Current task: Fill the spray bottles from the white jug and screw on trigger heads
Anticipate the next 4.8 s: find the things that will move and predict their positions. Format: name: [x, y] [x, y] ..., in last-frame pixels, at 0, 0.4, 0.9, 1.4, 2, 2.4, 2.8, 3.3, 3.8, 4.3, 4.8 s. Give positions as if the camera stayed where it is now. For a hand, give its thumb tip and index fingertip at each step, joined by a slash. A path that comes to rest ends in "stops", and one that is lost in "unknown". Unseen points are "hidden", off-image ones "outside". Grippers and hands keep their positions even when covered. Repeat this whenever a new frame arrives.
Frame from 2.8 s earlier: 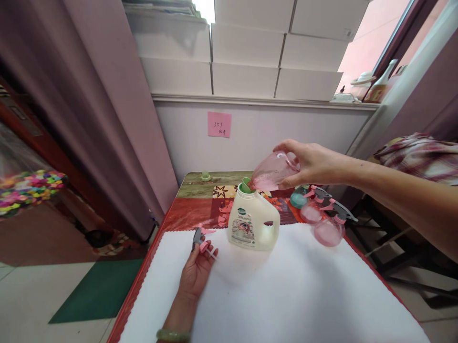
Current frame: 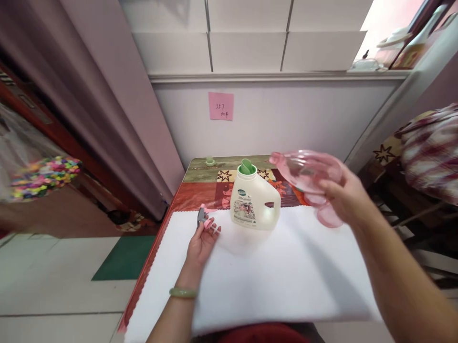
translucent pink spray bottle: [308, 171] [293, 249] [279, 248] [279, 244] [278, 247] [279, 248] [280, 253] [275, 254] [272, 256] [251, 245] [262, 267]
grey and pink trigger head: [204, 216] [204, 207] [228, 204] [242, 209] [250, 209] [252, 210] [251, 209] [245, 208] [249, 219] [236, 203] [246, 210]
left hand: [203, 222]/[206, 214] [199, 214]/[203, 206] [223, 211]/[228, 208] [240, 213]/[242, 213] [251, 216]/[250, 217] [256, 220]/[255, 218] [253, 220]/[257, 215] [250, 219]/[252, 216] [251, 222]/[257, 216] [238, 215]/[246, 217] [242, 218]/[253, 215]
right hand: [309, 182]/[307, 157] [299, 266]/[303, 231] [287, 267]/[296, 230] [274, 264]/[305, 233] [277, 256]/[303, 251] [278, 256]/[302, 259] [272, 263]/[308, 250] [273, 259]/[297, 261] [293, 250]/[271, 241] [275, 266]/[272, 232] [290, 249]/[250, 257]

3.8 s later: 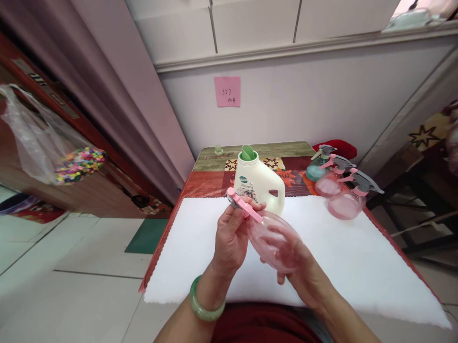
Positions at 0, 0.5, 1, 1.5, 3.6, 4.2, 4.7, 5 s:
translucent pink spray bottle: [274, 242] [253, 231] [263, 252] [254, 239] [210, 174] stops
grey and pink trigger head: [240, 203] [227, 188] [236, 195] [228, 193] [228, 173] stops
translucent pink spray bottle: [345, 205] [345, 205] [345, 205] [345, 205] [349, 200] [299, 274] [302, 249] [297, 219]
grey and pink trigger head: [364, 182] [364, 182] [364, 182] [364, 182] [367, 178] [292, 205] [296, 177] [274, 148]
left hand: [242, 206]/[250, 201] [231, 199]/[240, 202] [233, 202]/[246, 200] [228, 202]/[236, 199] unknown
right hand: [287, 236]/[269, 227] [267, 250]/[270, 219] [285, 235]/[246, 240] [244, 262]/[259, 223] [336, 203]/[360, 203] [325, 247]/[269, 248] [333, 235]/[270, 239] [311, 244]/[311, 197]

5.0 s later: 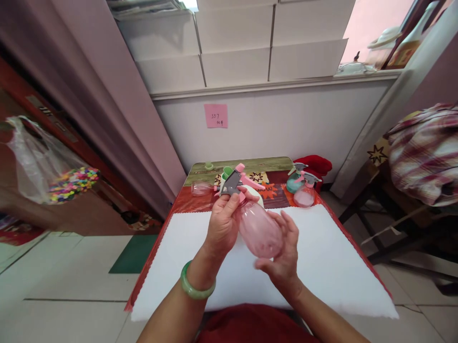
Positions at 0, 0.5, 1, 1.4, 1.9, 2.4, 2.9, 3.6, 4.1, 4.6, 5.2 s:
translucent pink spray bottle: [260, 231] [242, 206] [260, 197] [257, 176] [248, 172] [246, 169] [245, 169] [242, 164] [233, 156] [227, 153] [229, 153]
grey and pink trigger head: [235, 181] [213, 164] [146, 162] [190, 204] [189, 206] [190, 208] stops
left hand: [239, 192]/[244, 191] [220, 181]/[225, 179] [144, 177]/[158, 170] [192, 214]/[194, 207] [196, 219]/[198, 214] stops
right hand: [267, 249]/[277, 212] [246, 232]/[260, 209] [264, 217]/[278, 193] [260, 192]/[273, 169] [254, 187]/[262, 163] [254, 183]/[258, 157] [254, 182]/[255, 154] [250, 175]/[251, 147] [234, 162]/[235, 137] [227, 162]/[227, 137] [228, 161]/[230, 137]

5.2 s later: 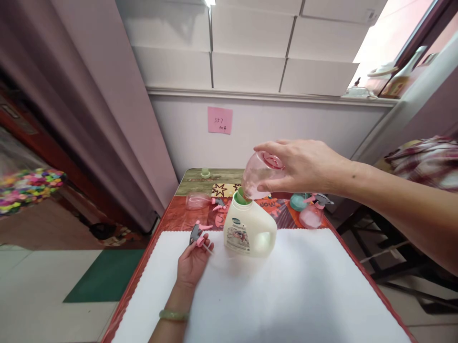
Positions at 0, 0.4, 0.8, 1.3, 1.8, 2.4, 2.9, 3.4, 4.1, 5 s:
translucent pink spray bottle: [261, 173] [286, 181] [294, 257] [300, 268] [282, 277] [283, 293] [283, 305] [279, 309] [267, 302] [256, 287]
grey and pink trigger head: [198, 233] [198, 233] [170, 219] [179, 216] [230, 232] [236, 242] [237, 249] [243, 253] [227, 248] [220, 244]
left hand: [197, 242]/[199, 236] [198, 242]/[200, 231] [168, 234]/[173, 218] [178, 229]/[185, 217] [232, 239]/[237, 228] [240, 252]/[244, 245] [243, 264]/[248, 253] [242, 273]/[254, 261] [230, 262]/[239, 249] [217, 262]/[228, 251]
right hand: [258, 183]/[256, 151] [290, 188]/[290, 166] [304, 272]/[301, 231] [306, 287]/[310, 240] [274, 299]/[299, 256] [266, 298]/[297, 275] [264, 302]/[301, 300] [296, 295]/[262, 284] [276, 315]/[259, 277] [249, 320]/[256, 263]

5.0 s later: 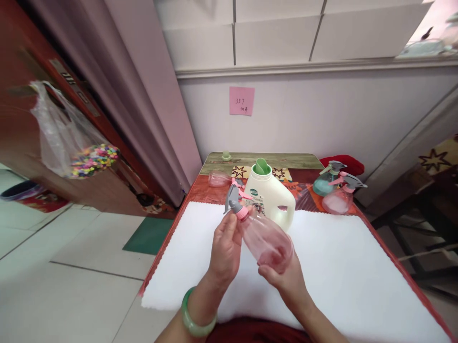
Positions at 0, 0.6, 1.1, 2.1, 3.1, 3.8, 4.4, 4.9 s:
translucent pink spray bottle: [267, 241] [197, 202] [212, 192] [216, 195] stops
grey and pink trigger head: [235, 199] [203, 177] [233, 192] stops
translucent pink spray bottle: [337, 201] [337, 201] [337, 201] [337, 201] hidden [284, 277] [275, 261] [287, 252]
grey and pink trigger head: [351, 182] [351, 182] [351, 182] [351, 182] hidden [280, 219] [255, 199] [249, 194]
left hand: [232, 215]/[243, 210] [208, 211]/[193, 197] [215, 202]/[215, 186] [216, 203]/[218, 188] [258, 225]/[261, 212] [276, 235]/[291, 236] [252, 216]/[267, 217] [256, 209]/[263, 205]
right hand: [259, 266]/[269, 228] [275, 266]/[281, 241] [307, 276]/[308, 264] [316, 244]/[320, 236] unknown

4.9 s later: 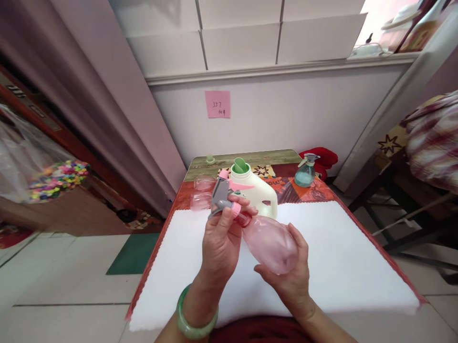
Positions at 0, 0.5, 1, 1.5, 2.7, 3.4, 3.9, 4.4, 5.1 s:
translucent pink spray bottle: [270, 244] [293, 217] [288, 169] [277, 168] [269, 156] [253, 140] [246, 137] [246, 137] [292, 219]
grey and pink trigger head: [225, 193] [186, 200] [206, 218] [206, 218] [207, 218] [207, 218] [207, 218] [207, 218] [197, 215]
left hand: [232, 207]/[239, 202] [186, 205]/[189, 196] [207, 223]/[209, 222] [207, 223]/[209, 220] [208, 224]/[210, 222] [208, 223]/[210, 221] [209, 223]/[210, 222] [209, 223]/[211, 221] [200, 219]/[203, 216]
right hand: [258, 267]/[288, 226] [282, 235]/[302, 203] [278, 187]/[296, 154] [271, 183]/[281, 151] [269, 170]/[269, 135] [251, 150]/[247, 121] [240, 145]/[237, 121] [241, 145]/[236, 119] [297, 219]/[289, 203]

